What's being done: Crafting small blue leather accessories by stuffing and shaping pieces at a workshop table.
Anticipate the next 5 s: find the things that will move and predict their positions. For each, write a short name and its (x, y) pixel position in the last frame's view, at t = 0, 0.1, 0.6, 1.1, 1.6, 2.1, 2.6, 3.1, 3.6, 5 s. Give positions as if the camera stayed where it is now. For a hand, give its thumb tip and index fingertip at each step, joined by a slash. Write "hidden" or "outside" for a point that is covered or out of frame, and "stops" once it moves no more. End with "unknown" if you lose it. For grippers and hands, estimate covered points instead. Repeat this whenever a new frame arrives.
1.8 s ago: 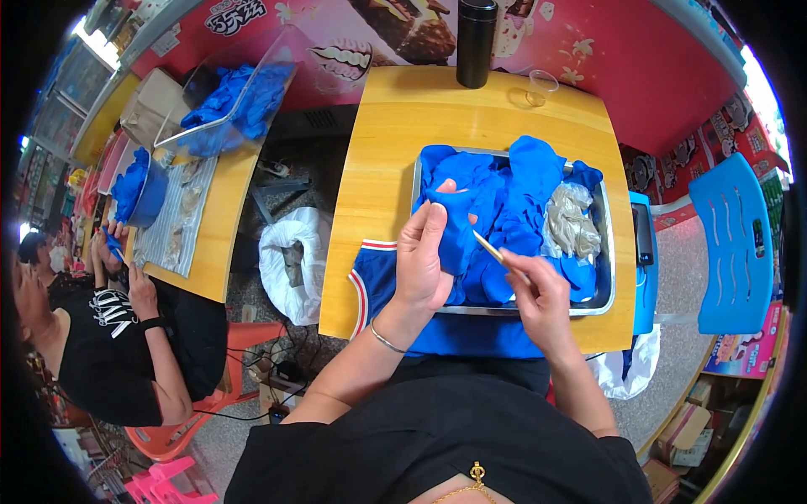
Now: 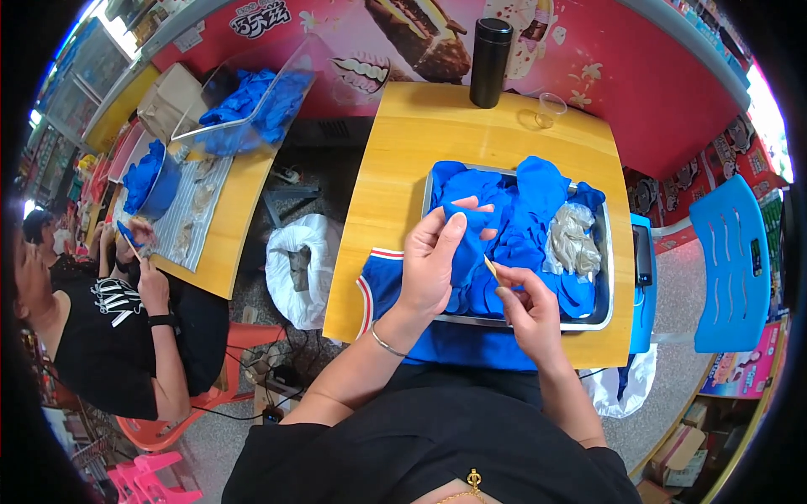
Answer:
small blue leather piece: (468, 242) (465, 241) (460, 240) (454, 240) (448, 240) (449, 238) (451, 237) (448, 236) (448, 236) (457, 247)
left hand: (455, 210)/(475, 194) (460, 210)/(476, 194) (443, 204)/(451, 198) (434, 206)/(437, 207) (421, 205)/(433, 206) (423, 207)/(430, 206) (427, 210)/(429, 206) (428, 207)/(449, 191) (434, 213)/(448, 192) (439, 215)/(454, 204)

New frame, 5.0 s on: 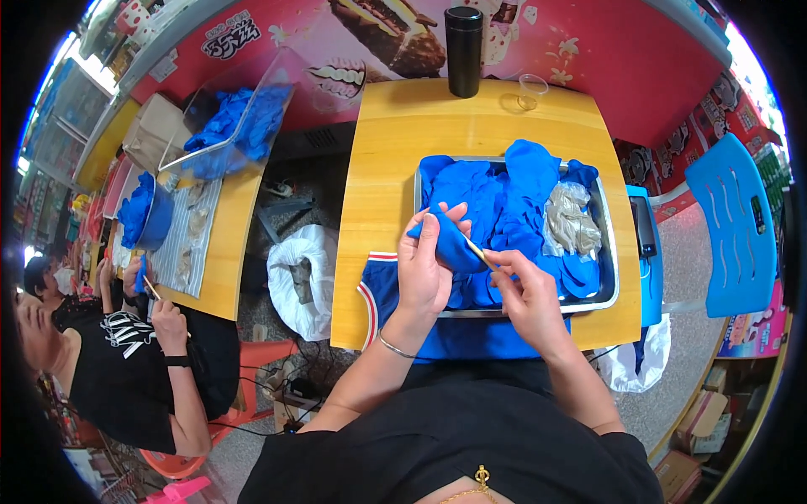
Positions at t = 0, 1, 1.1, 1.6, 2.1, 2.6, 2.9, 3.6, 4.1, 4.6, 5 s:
small blue leather piece: (453, 242) (455, 240) (454, 239) (463, 236) (461, 229) (465, 226) (475, 224) (485, 235) (481, 231) (473, 239) (468, 237)
wooden stick: (504, 280) (526, 253) (528, 248) (527, 234) (569, 234) stops
left hand: (430, 213)/(444, 199) (423, 212)/(441, 196) (425, 213)/(443, 198) (435, 209)/(450, 199) (435, 211)/(450, 197) (433, 217)/(446, 216) (440, 212)/(454, 209) (428, 211)/(485, 197) (448, 210)/(480, 206) (446, 214)/(463, 217) (436, 214)/(457, 214)
right hand: (499, 274)/(494, 255) (513, 246)/(500, 234) (514, 244)/(500, 232) (539, 233)/(524, 221) (484, 225)/(489, 206) (466, 224)/(473, 211) (486, 224)/(492, 208) (488, 272)/(479, 239) (487, 232)/(488, 198) (473, 229)/(481, 211) (468, 222)/(477, 211)

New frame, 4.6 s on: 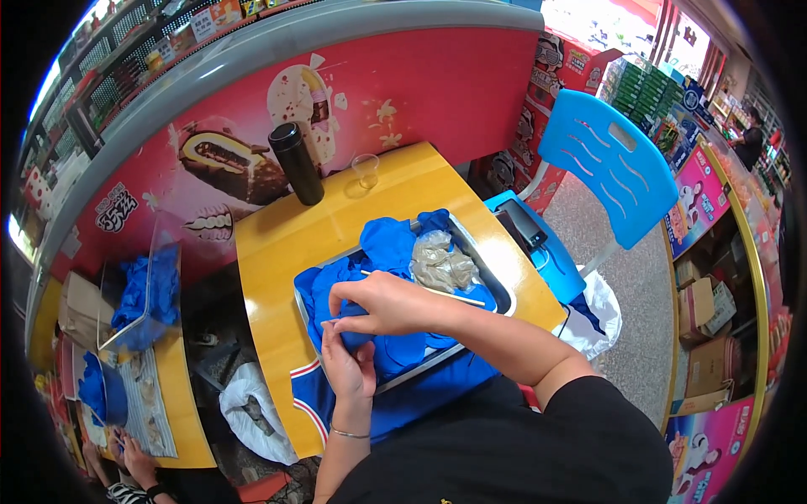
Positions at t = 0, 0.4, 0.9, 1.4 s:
left hand: (327, 320)/(343, 315) (320, 323)/(337, 315) (317, 324)/(328, 319) (300, 326)/(329, 305)

